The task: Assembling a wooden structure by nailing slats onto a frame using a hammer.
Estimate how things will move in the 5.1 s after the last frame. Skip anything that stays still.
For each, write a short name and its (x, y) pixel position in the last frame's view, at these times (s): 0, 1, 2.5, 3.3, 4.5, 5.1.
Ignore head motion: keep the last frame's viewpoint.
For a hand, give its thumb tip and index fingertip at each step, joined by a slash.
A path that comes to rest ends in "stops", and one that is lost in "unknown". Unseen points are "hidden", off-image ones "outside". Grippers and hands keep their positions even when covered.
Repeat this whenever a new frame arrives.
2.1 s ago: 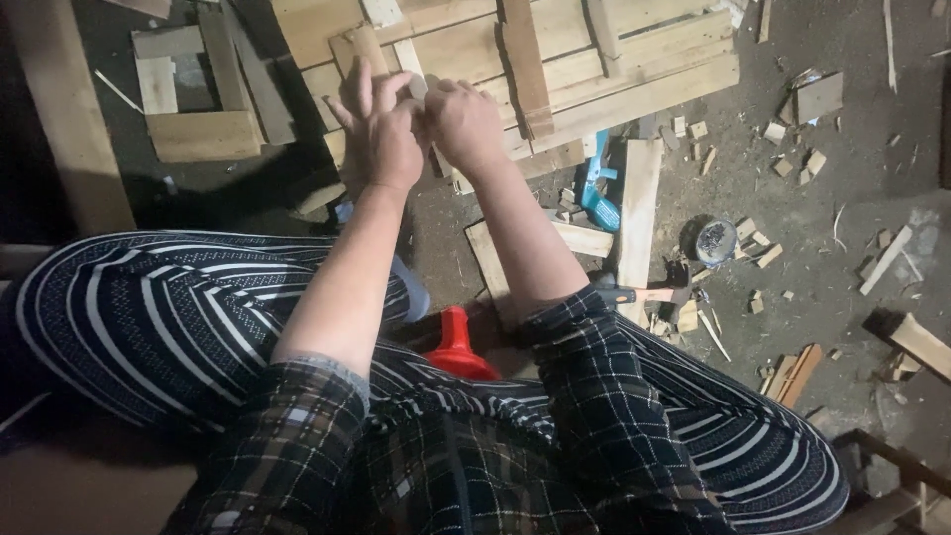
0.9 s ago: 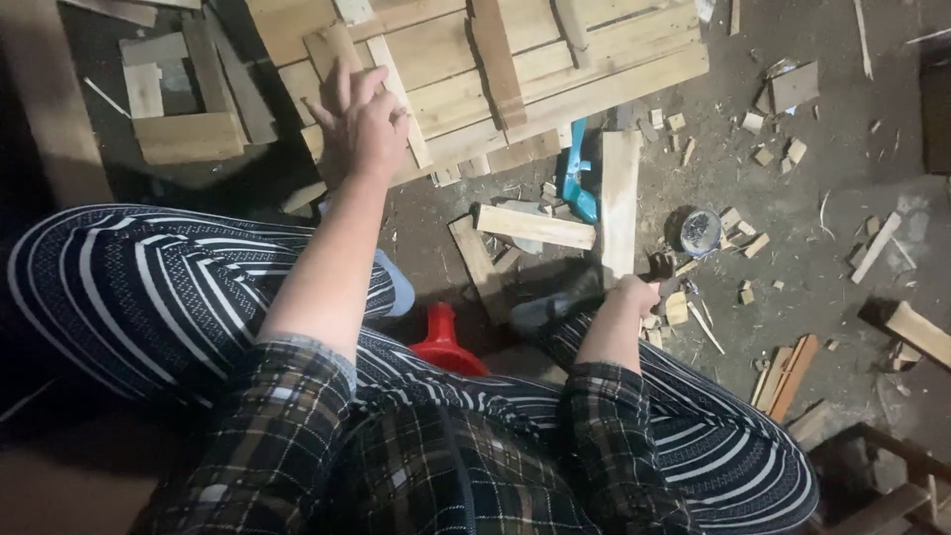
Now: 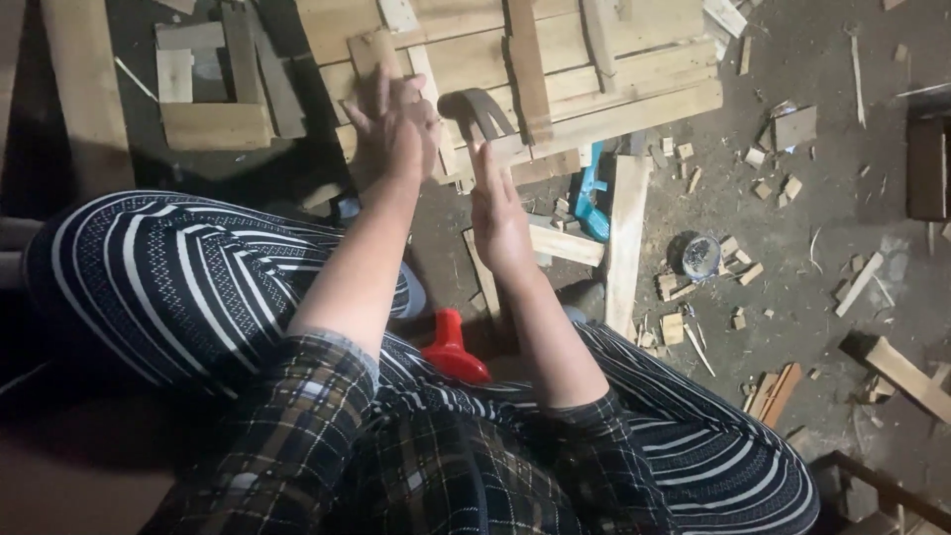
claw hammer: (481, 152) (479, 153) (478, 152) (524, 164) (521, 166) (463, 161)
left hand: (431, 120)/(419, 79) (434, 135)/(432, 120) (382, 110)/(326, 99) (444, 154)/(427, 84) (454, 174)/(419, 79) (451, 175)/(424, 79)
right hand: (484, 204)/(487, 142) (485, 204)/(485, 146) (488, 194)/(488, 144) (517, 205)/(533, 160) (517, 210)/(529, 164) (473, 206)/(471, 160)

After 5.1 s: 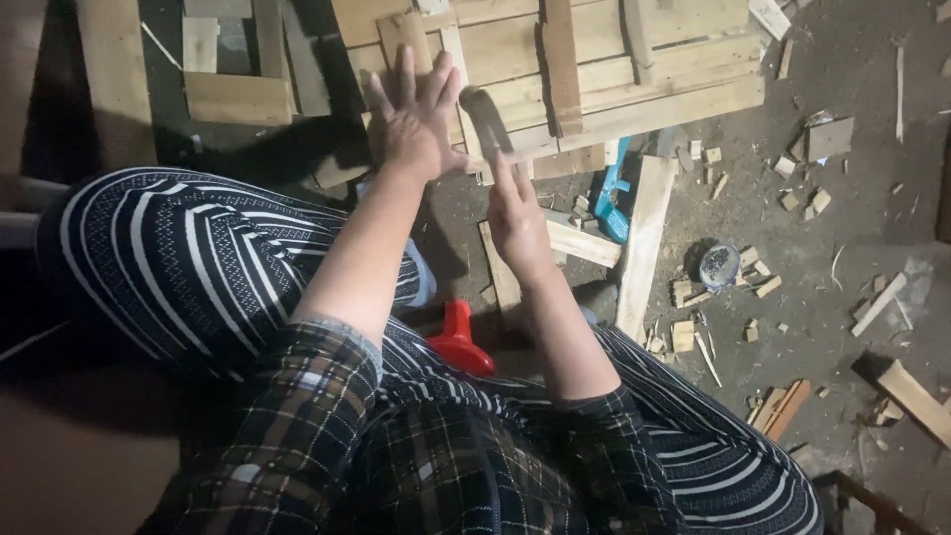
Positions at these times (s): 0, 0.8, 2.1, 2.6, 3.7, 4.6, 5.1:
claw hammer: (498, 156) (527, 150) (541, 164) (552, 160) (502, 160) (552, 171) (551, 175)
wooden slatted panel: (541, 59) (546, 58) (533, 50) (550, 57) (546, 58) (555, 58) (560, 60)
left hand: (474, 167)/(455, 66) (476, 168)/(456, 63) (369, 50)/(341, 57) (399, 77)/(362, 79) (409, 93)/(379, 103) (486, 110)/(480, 108) (479, 96)/(481, 101)
right hand: (496, 201)/(498, 154) (513, 187)/(522, 145) (529, 206)/(546, 156) (538, 200)/(558, 152) (496, 205)/(504, 153) (533, 209)/(559, 166) (533, 209)/(557, 171)

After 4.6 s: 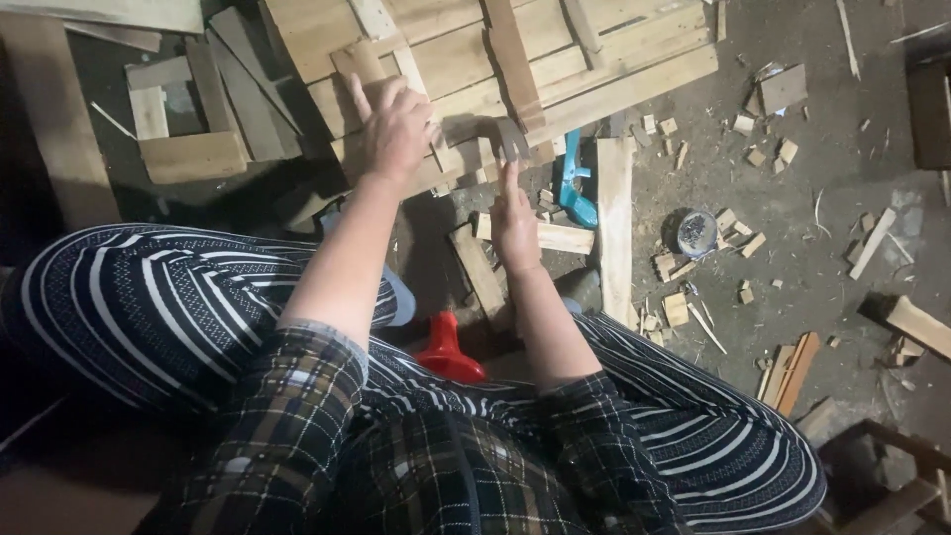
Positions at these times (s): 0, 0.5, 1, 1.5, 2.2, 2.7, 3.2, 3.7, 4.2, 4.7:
claw hammer: (510, 168) (509, 172) (512, 172) (513, 169) (485, 170) (489, 169) (481, 171) (494, 164) stops
left hand: (437, 119)/(431, 119) (427, 107)/(431, 112) (437, 122)/(431, 113) (364, 112)/(334, 124) (356, 110)/(328, 118) (364, 110)/(335, 118) (356, 107)/(320, 112) (434, 139)/(426, 111) (435, 117)/(431, 106) (443, 132)/(428, 107)
right hand: (499, 207)/(514, 162) (499, 207)/(514, 167) (501, 210)/(517, 164) (502, 204)/(523, 152) (464, 219)/(478, 160) (477, 211)/(495, 160) (471, 206)/(489, 160) (490, 202)/(497, 157) (495, 203)/(509, 157) (492, 201)/(507, 161)

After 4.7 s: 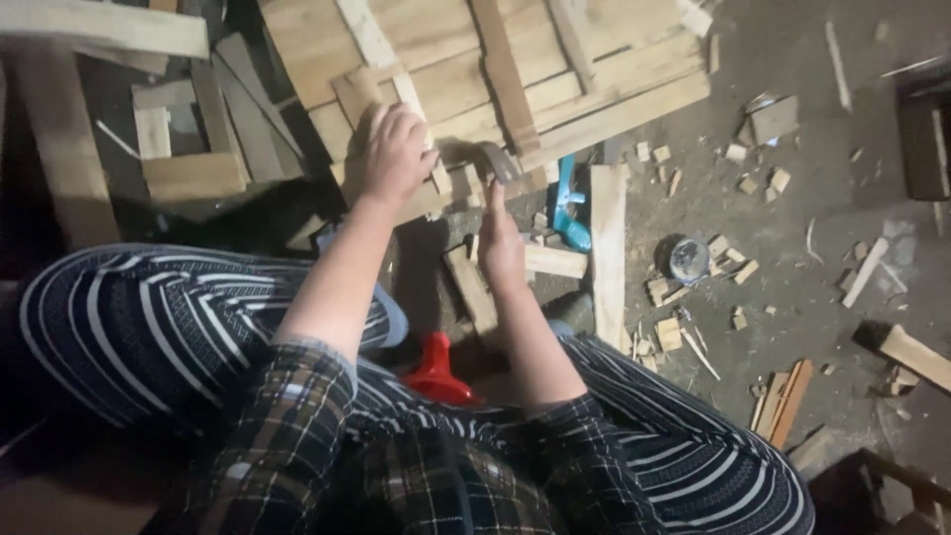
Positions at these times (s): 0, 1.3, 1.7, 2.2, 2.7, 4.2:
claw hammer: (495, 187) (487, 185) (488, 180) (477, 190) (502, 184) (556, 226)
left hand: (439, 153)/(424, 129) (422, 153)/(400, 108) (364, 135)/(340, 158) (357, 135)/(340, 156) (359, 138)/(342, 157) (357, 145)/(300, 125)
right hand: (487, 220)/(501, 182) (483, 223)/(491, 179) (484, 215)/(497, 168) (457, 228)/(479, 183) (464, 205)/(473, 171) (539, 227)/(581, 202)

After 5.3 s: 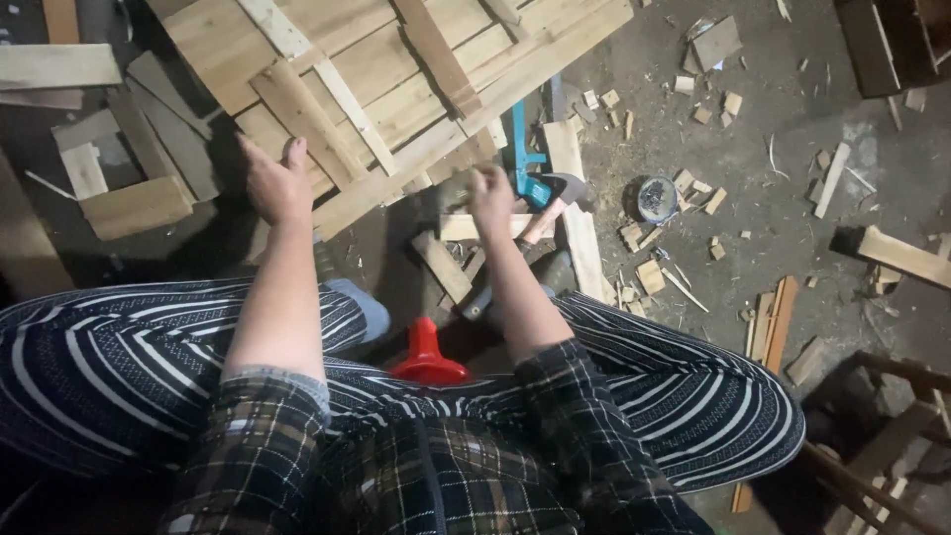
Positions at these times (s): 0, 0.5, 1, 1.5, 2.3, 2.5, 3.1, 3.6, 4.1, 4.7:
long wooden slat: (453, 132) (454, 121) (462, 121) (439, 127) (461, 125) (467, 111) stops
left hand: (301, 140)/(242, 138) (308, 138)/(270, 154) (309, 138)/(276, 153) (314, 135)/(272, 148) (384, 182)/(383, 144) (386, 183)/(381, 144) (389, 187)/(378, 151) (379, 181)/(371, 147) (369, 189)/(357, 154) (370, 195)/(355, 159)
right hand: (473, 171)/(476, 167) (444, 132)/(450, 139) (458, 137)/(454, 146) (401, 182)/(384, 162) (406, 189)/(394, 164) (440, 177)/(429, 149) (426, 181)/(437, 144) (639, 208)/(639, 209) (633, 217)/(638, 209) (669, 207)/(664, 204)

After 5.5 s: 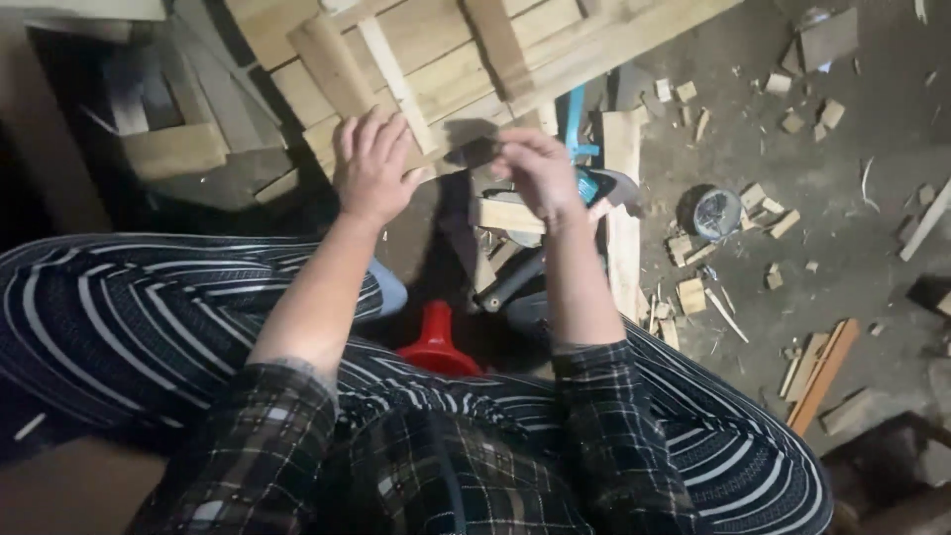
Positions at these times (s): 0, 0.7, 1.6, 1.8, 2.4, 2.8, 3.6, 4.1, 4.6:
claw hammer: (591, 215) (591, 215) (591, 215) (591, 215) (594, 224) (616, 180) (471, 152) (464, 160) (483, 161)
small metal nail: (492, 143) (447, 132) (429, 132) (427, 136) hidden hidden hidden hidden hidden
left hand: (424, 169)/(412, 131) (433, 165)/(423, 125) (430, 137)/(425, 131) (431, 134)/(426, 131) (435, 131)/(427, 134) (432, 127)/(423, 130) (435, 129)/(417, 130) (433, 127)/(411, 118) (430, 139)/(421, 136)
right hand: (504, 146)/(506, 133) (448, 136)/(449, 131) (431, 139)/(438, 136) (426, 142)/(438, 132) (582, 219)/(611, 218) (596, 191)/(617, 180) (472, 194)/(479, 139) (467, 202)/(466, 154) (478, 197)/(490, 146)

